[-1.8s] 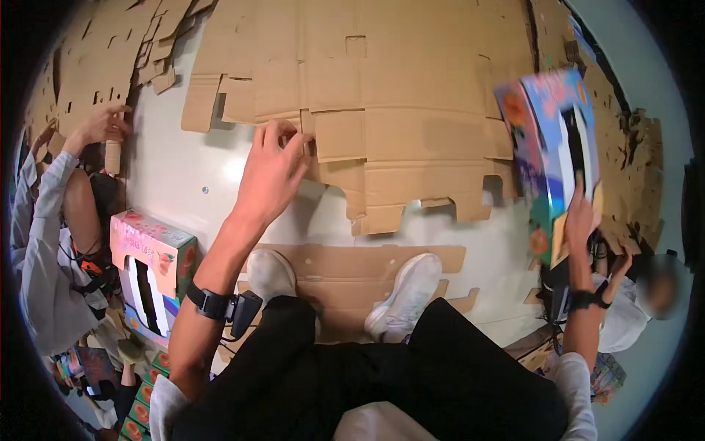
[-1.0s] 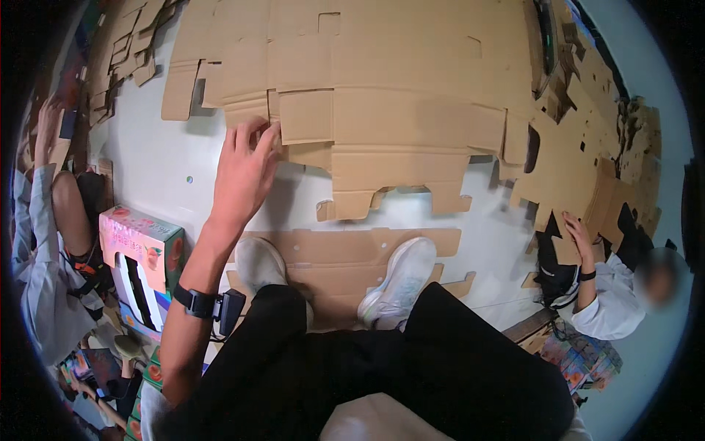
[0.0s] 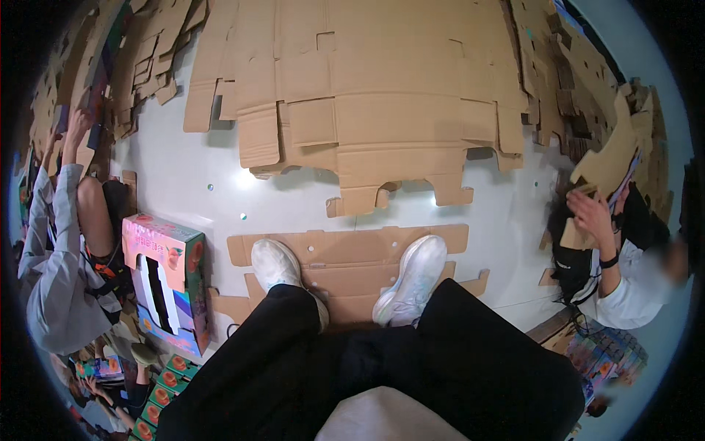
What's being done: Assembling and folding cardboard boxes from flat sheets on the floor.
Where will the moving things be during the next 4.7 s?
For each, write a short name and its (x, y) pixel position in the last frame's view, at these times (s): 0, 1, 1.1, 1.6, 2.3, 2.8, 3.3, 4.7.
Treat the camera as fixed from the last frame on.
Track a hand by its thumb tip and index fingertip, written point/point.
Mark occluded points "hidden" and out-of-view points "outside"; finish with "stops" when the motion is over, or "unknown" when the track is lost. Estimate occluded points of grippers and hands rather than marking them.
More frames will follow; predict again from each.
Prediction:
left hand: (403, 292)/(402, 302) (272, 322)/(273, 327) (266, 331)/(269, 335) (279, 351)/(281, 353) (277, 349)/(279, 350) (276, 351)/(277, 352) (280, 353)/(281, 353) (271, 354)/(271, 350)
right hand: (445, 309)/(444, 313) (426, 330)/(424, 336) (426, 327)/(425, 333) (420, 314)/(419, 320) (410, 312)/(409, 319) (406, 316)/(406, 320) (412, 314)/(411, 313) (420, 324)/(414, 326)

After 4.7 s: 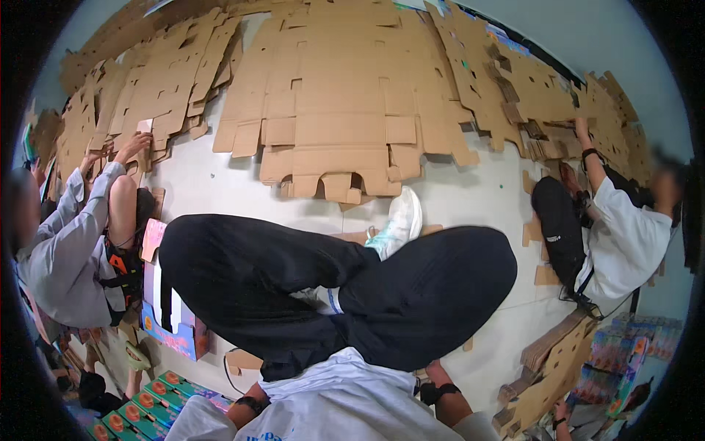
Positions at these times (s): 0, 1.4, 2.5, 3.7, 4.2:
die-cut cardboard box blank with colorful peach print: (339, 86) (335, 85) (338, 84) (350, 101) (345, 91)
left hand: (270, 383)/(270, 379) (309, 196)/(299, 183) (292, 140)/(301, 144) (291, 186)/(310, 161) (292, 173)/(307, 158)
right hand: (422, 348)/(417, 352) (396, 138)/(403, 121) (409, 147)/(418, 120) (451, 164)/(459, 166) (456, 155)/(453, 143)

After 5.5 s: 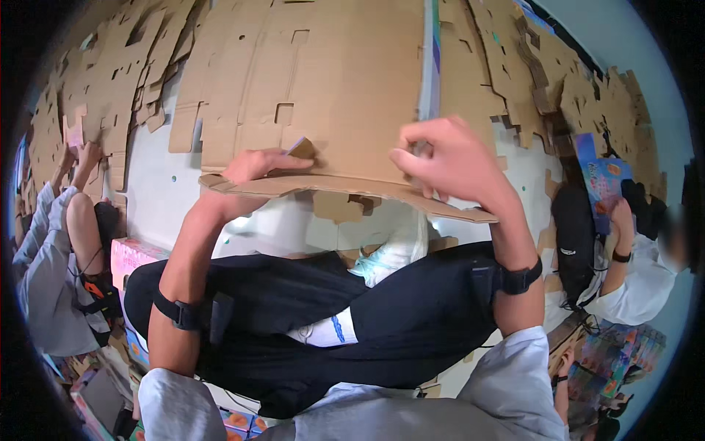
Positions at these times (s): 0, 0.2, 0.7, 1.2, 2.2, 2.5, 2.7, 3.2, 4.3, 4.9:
die-cut cardboard box blank with colorful peach print: (350, 83) (335, 80) (330, 78) (348, 70) (337, 114) (351, 206) (335, 236) (340, 250) (349, 255) (343, 234)
left hand: (290, 190)/(307, 167) (268, 179)/(270, 146) (218, 139)/(191, 135) (187, 119)/(197, 114) (271, 208)/(275, 205) (299, 355)/(291, 359) (324, 383)/(319, 377) (277, 367)/(314, 350) (294, 356)/(272, 329) (274, 325)/(250, 291)
right hand: (401, 156)/(415, 169) (370, 160)/(377, 167) (368, 166)/(377, 170) (370, 159)/(380, 165) (381, 212)/(401, 225) (384, 366)/(402, 362) (356, 376)/(372, 371) (359, 325)/(356, 330) (395, 369)/(402, 346) (423, 314)/(446, 286)

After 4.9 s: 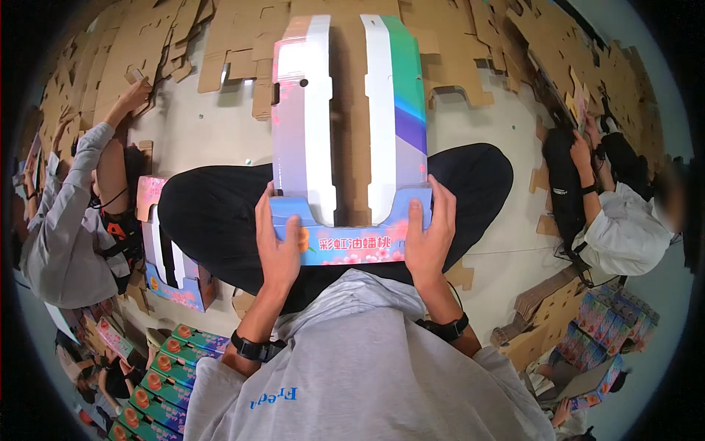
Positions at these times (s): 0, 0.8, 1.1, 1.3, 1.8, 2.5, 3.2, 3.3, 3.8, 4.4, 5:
die-cut cardboard box blank with colorful peach print: (349, 132) (351, 139) (349, 139) (351, 142) (348, 144) (353, 141) (358, 153) (358, 154) (361, 152) (368, 132) (365, 122)
left hand: (290, 216)/(271, 188) (277, 194)/(283, 181) (274, 200)/(280, 189) (270, 197)/(278, 187) (272, 195)/(285, 182) (279, 192)/(272, 166) (284, 195)/(280, 171) (280, 198)/(276, 171) (274, 215)/(275, 186) (286, 206)/(277, 178) (323, 188)/(275, 128)
right hand: (416, 202)/(434, 179) (427, 195)/(426, 178) (434, 197)/(433, 175) (435, 195)/(433, 174) (435, 182)/(426, 173) (419, 184)/(425, 171) (425, 200)/(428, 187) (426, 201)/(428, 187) (426, 207)/(428, 192) (428, 211)/(424, 198) (405, 223)/(423, 203)

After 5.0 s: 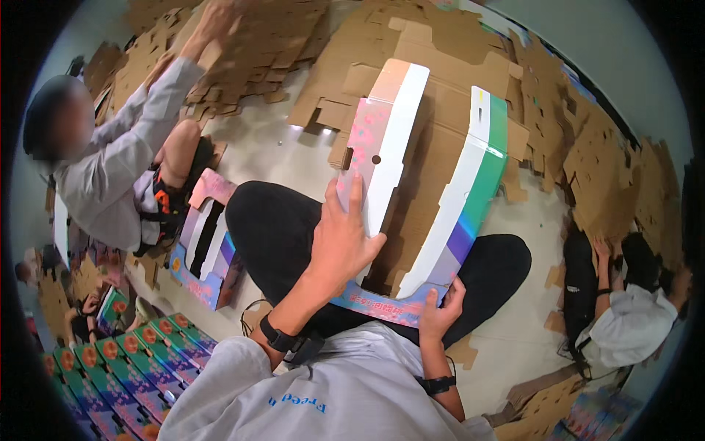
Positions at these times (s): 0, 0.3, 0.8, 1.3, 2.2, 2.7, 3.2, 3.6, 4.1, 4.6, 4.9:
die-cut cardboard box blank with colorful peach print: (421, 193) (425, 194) (425, 200) (431, 193) (426, 197) (424, 201) (421, 200) (405, 206) (397, 240) (366, 231) (385, 243)
left hand: (374, 237)/(355, 174) (380, 234)/(363, 178) (325, 238)/(323, 229) (338, 270)/(333, 249) (328, 253)/(317, 263) (330, 248)/(316, 257) (345, 233)/(354, 221) (379, 259)/(372, 251) (371, 291)/(361, 291) (345, 315)/(337, 309) (365, 287)/(363, 281)
right hand: (430, 287)/(449, 275) (432, 286)/(449, 275) (435, 287)/(449, 277) (441, 289)/(451, 279) (439, 290)/(450, 277) (437, 290)/(447, 278) (433, 292)/(446, 277) (431, 285)/(444, 275) (408, 296)/(426, 276) (369, 326)/(385, 325) (380, 315)/(391, 316)

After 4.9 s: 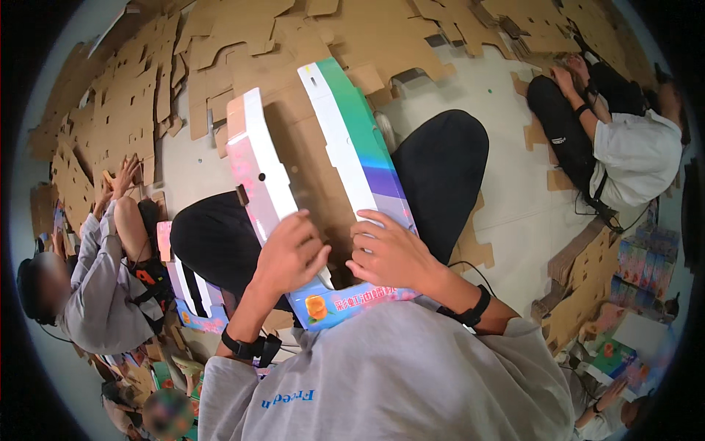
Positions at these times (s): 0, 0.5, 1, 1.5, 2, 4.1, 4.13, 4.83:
die-cut cardboard box blank with colorful peach print: (317, 193) (314, 195) (314, 194) (324, 186) (322, 190) (338, 197) stops
left hand: (323, 246)/(317, 240) (275, 128)/(255, 115) (270, 130)/(251, 125) (189, 136)/(200, 131) (223, 103)/(241, 99) (260, 136)/(257, 126) (260, 137)/(257, 128) (257, 139)/(266, 134)
right hand: (353, 265)/(365, 260) (340, 253)/(346, 246) (306, 115)/(313, 74) (326, 103)/(351, 98) (414, 50)/(412, 47) (373, 98)/(388, 96) (375, 101)/(390, 100) (376, 103)/(393, 119)

